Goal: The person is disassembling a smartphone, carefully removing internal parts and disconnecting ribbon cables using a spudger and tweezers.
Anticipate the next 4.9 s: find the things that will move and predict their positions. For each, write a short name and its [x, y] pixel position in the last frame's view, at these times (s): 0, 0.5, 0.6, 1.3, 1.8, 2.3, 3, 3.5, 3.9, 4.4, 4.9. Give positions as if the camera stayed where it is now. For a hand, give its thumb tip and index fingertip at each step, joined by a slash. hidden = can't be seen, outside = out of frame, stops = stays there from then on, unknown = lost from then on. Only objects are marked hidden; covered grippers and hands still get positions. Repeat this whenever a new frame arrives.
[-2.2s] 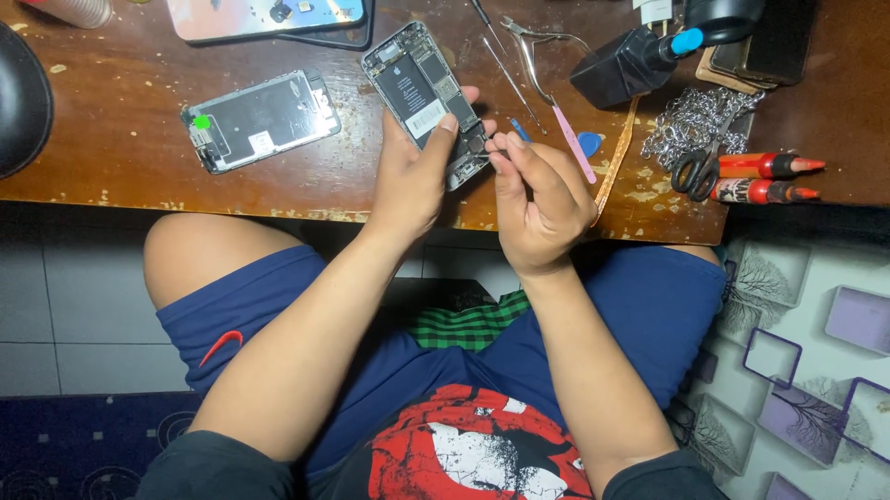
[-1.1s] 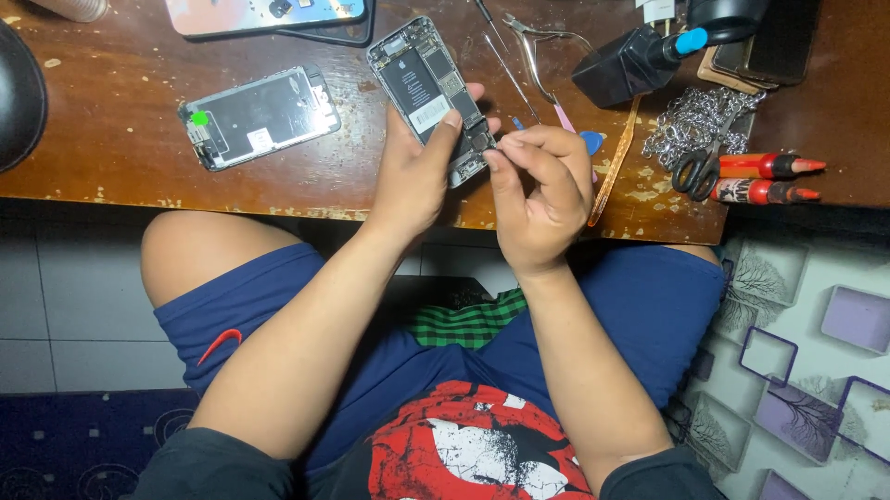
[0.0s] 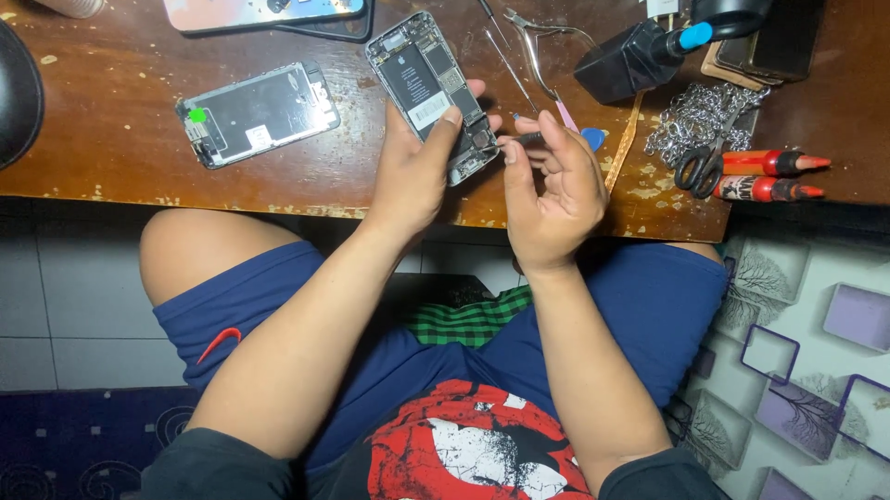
opened iPhone body with exposed battery: [431, 97] [431, 97] [431, 96] [430, 97] [431, 96] [431, 96] [408, 83] [394, 75] [413, 82] [422, 86] [435, 98]
small black precision screwdriver: [526, 139] [527, 140] [525, 140] [525, 142] [525, 141] [532, 123] [512, 143] [496, 161] hidden hidden hidden
thin blue spudger: [516, 117] [516, 117] [516, 117] [516, 117] [516, 117] [516, 117] [526, 137] [531, 150] [532, 144] [515, 148] [529, 141]
small black phone speaker module: [481, 137] [481, 137] [481, 137] [481, 138] [481, 137] [480, 137] [465, 123] [454, 112] [466, 126] [471, 132] [479, 144]
left hand: [456, 111]/[443, 83] [457, 112]/[443, 82] [457, 111]/[443, 83] [456, 111]/[442, 84] [457, 111]/[443, 83] [456, 110]/[444, 82] [437, 94]/[423, 60] [424, 84]/[407, 49] [438, 96]/[430, 60] [446, 103]/[441, 65] [457, 110]/[452, 77]
right hand: [517, 146]/[544, 119] [519, 148]/[549, 122] [518, 146]/[544, 123] [517, 151]/[544, 126] [517, 151]/[543, 126] [520, 134]/[551, 98] [510, 143]/[522, 104] [527, 145]/[536, 143] [522, 140]/[523, 129] [505, 137]/[511, 134] [527, 130]/[523, 134]

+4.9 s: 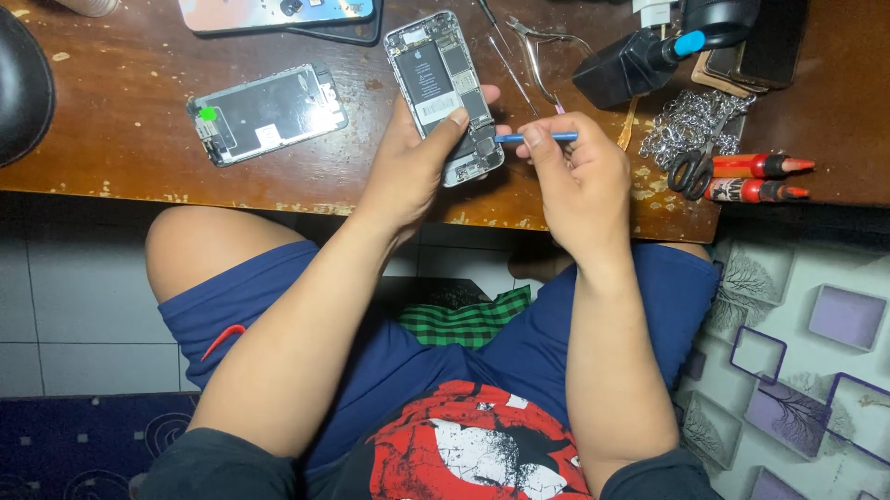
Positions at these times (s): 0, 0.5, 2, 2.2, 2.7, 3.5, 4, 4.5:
opened iPhone body with exposed battery: [444, 99] [446, 99] [412, 77] [409, 75] [404, 73] [403, 77] stops
thin blue spudger: [538, 137] [547, 139] [534, 143] [542, 144] [537, 146] [544, 149] [553, 146] [567, 136]
small black phone speaker module: [485, 143] [487, 142] [485, 123] [491, 121] [488, 125] [489, 127] [497, 125] [515, 112]
left hand: [466, 110]/[459, 79] [468, 111]/[462, 80] [437, 93]/[422, 61] [435, 90]/[420, 58] [435, 89]/[419, 52] [438, 86]/[426, 53] [438, 96]/[422, 59] [433, 99]/[421, 60]
right hand: [533, 129]/[528, 134] [531, 128]/[523, 136] [497, 131]/[504, 128] [503, 124]/[511, 122] [499, 125]/[507, 125] [503, 128]/[512, 127] [511, 123]/[521, 124] [527, 115]/[539, 113]

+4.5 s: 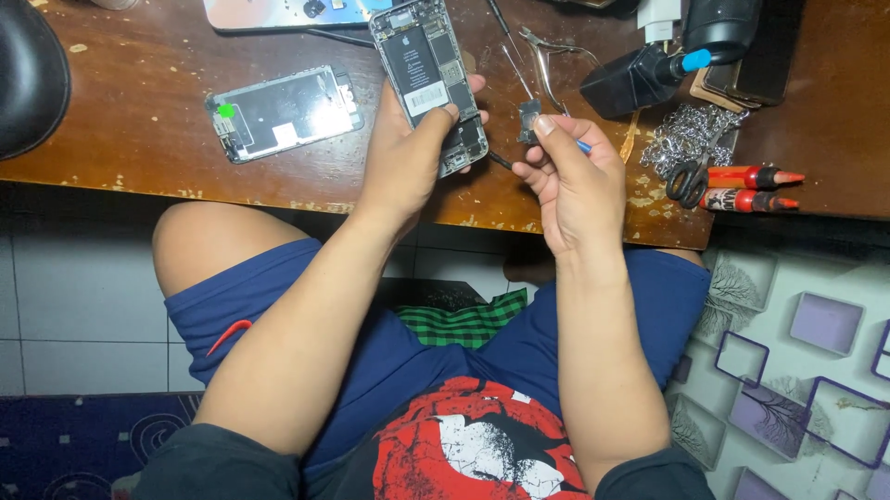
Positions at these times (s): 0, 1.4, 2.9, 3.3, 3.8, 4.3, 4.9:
opened iPhone body with exposed battery: [428, 86] [400, 91] [401, 87] [402, 89] [402, 90] [402, 89] [419, 94]
thin blue spudger: [580, 144] [520, 93] hidden hidden hidden hidden hidden
small black phone speaker module: [530, 119] [484, 104] [476, 121] [477, 121] [473, 120] [474, 120] [476, 113]
left hand: [453, 104]/[442, 66] [389, 74]/[398, 62] [394, 72]/[405, 59] [394, 73]/[405, 56] [395, 73]/[407, 59] [398, 71]/[407, 57] [472, 120]/[418, 60]
right hand: [541, 123]/[551, 121] [501, 88]/[507, 86] [495, 131]/[491, 129] [488, 133]/[489, 107] [489, 132]/[484, 118] [490, 131]/[486, 122] [496, 124]/[488, 123]

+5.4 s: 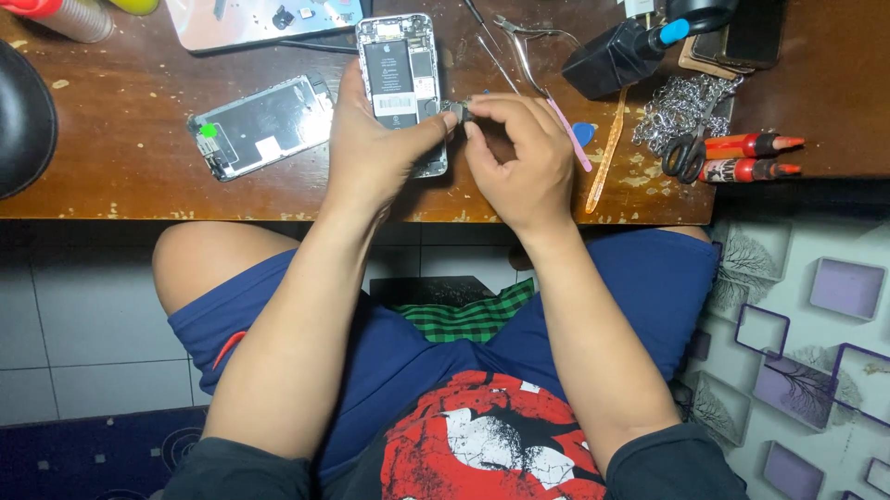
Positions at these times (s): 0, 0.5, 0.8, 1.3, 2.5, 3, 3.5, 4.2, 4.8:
opened iPhone body with exposed battery: [403, 94] [404, 97] [344, 76] [290, 68] [395, 144] [406, 149] [403, 145] [410, 140] [429, 110]
small black phone speaker module: [458, 111] [452, 114] [405, 84] [353, 63] [446, 161] hidden hidden [451, 155] [483, 127]
left hand: [451, 115]/[401, 60] [453, 119]/[403, 60] [400, 91]/[335, 38] [346, 74]/[271, 18] [440, 164]/[400, 115] [435, 169]/[407, 130] [432, 166]/[404, 108] [450, 160]/[412, 105] [471, 131]/[420, 72]
right hand: [474, 123]/[471, 108] [464, 103]/[458, 104] [494, 90]/[492, 91] [458, 129]/[460, 126] unknown

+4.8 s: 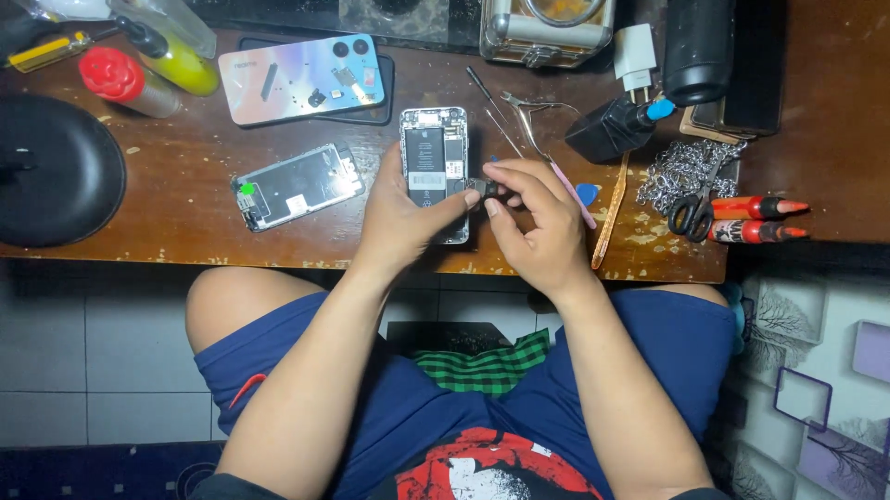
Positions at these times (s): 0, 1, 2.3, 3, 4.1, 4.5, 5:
opened iPhone body with exposed battery: [435, 175] [442, 174] [449, 173] [453, 178] stops
small black phone speaker module: [483, 190] [468, 220] [460, 222] [462, 228] stops
left hand: [472, 194]/[429, 142] [452, 191]/[450, 148] [449, 184]/[444, 146] [452, 187]/[449, 151] [461, 192]/[458, 156] [464, 199]/[455, 154] [462, 202]/[450, 155]
right hand: [493, 196]/[486, 168] [471, 209]/[492, 188] [496, 204]/[498, 171] [525, 193]/[537, 155] [494, 207]/[495, 205] [503, 197]/[502, 193] [476, 213]/[479, 186]

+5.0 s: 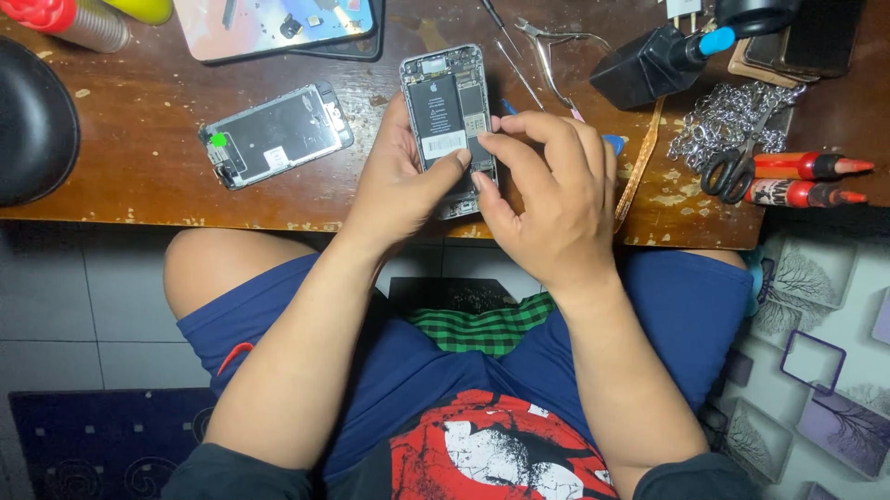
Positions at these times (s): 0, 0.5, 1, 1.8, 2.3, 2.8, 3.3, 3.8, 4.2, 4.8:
opened iPhone body with exposed battery: [449, 131] [433, 136] [424, 144] [466, 180] [480, 186] stops
small black precision screwdriver: [516, 166] [516, 166] [515, 156] [578, 127] [587, 134] [569, 152] [558, 157] [588, 139] [589, 142] [584, 133]
small black phone speaker module: [469, 187] [462, 189] [455, 199] [487, 230] [501, 236] [503, 238] [504, 235] [505, 242] stops
left hand: [465, 153]/[451, 95] [448, 126]/[441, 100] [439, 132]/[431, 89] [481, 172]/[476, 96] [494, 181]/[490, 105] [497, 187]/[497, 107] [502, 182]/[500, 109] [503, 190]/[506, 115] [501, 193]/[507, 115] [498, 188]/[496, 110]
right hand: [481, 168]/[485, 135] [575, 124]/[567, 109] [517, 170]/[526, 153] [584, 134]/[583, 119] [577, 148]/[615, 139] [562, 170]/[595, 168] [548, 171]/[568, 161] [576, 152]/[615, 139] [576, 155]/[612, 146] [578, 149]/[626, 125]

